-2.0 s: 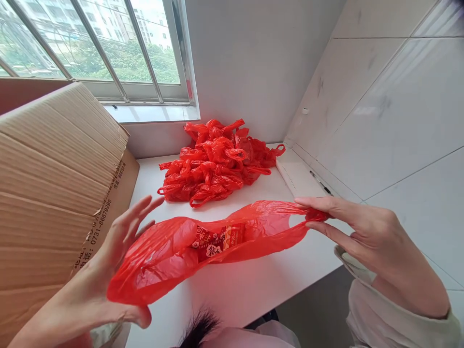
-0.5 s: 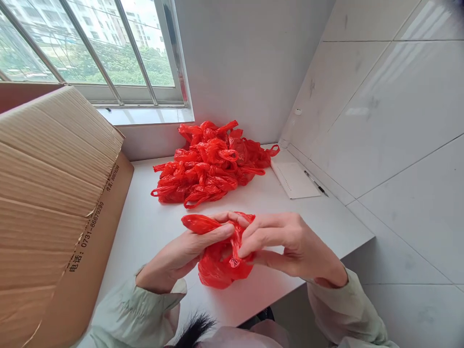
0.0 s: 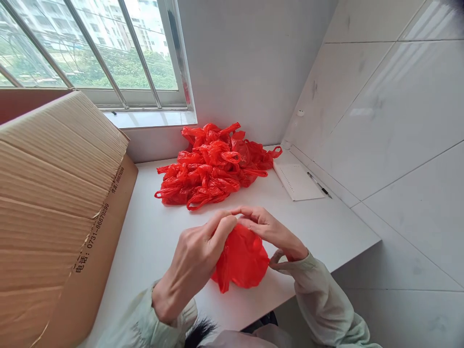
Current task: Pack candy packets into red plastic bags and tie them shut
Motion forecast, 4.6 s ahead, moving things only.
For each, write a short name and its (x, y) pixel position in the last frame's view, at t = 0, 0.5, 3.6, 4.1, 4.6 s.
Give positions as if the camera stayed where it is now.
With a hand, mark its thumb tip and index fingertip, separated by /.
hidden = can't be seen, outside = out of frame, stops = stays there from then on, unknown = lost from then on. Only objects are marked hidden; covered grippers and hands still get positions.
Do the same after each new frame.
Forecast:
left hand: (225, 231)/(237, 232) (222, 243)/(227, 243) unknown
right hand: (236, 223)/(222, 222) (241, 229)/(236, 232) unknown

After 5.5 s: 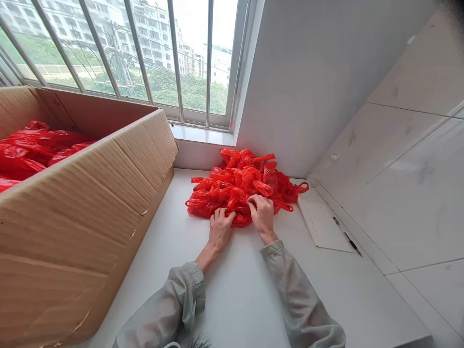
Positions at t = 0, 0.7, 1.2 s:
red plastic bag of candy: (241, 212) (259, 241) (242, 257)
left hand: (230, 225)/(235, 217) (244, 235)/(246, 230) (241, 270)/(244, 245)
right hand: (250, 201)/(248, 203) (268, 250)/(270, 239) (252, 259)/(252, 242)

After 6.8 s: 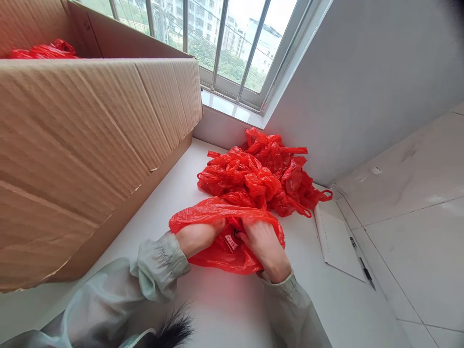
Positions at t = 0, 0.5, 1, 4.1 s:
red plastic bag of candy: (226, 235) (229, 230) (231, 231) (240, 237)
right hand: (247, 230)/(241, 226) (254, 223)/(247, 223) (246, 225)/(246, 224) (274, 247)/(273, 251)

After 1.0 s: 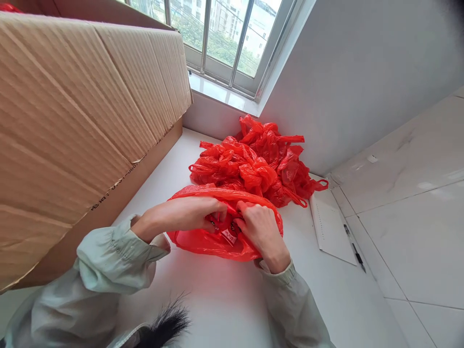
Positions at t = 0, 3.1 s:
red plastic bag of candy: (225, 224) (234, 230)
left hand: (218, 225)/(219, 227) (250, 244)/(256, 231)
right hand: (241, 218)/(240, 217) (268, 238)/(267, 243)

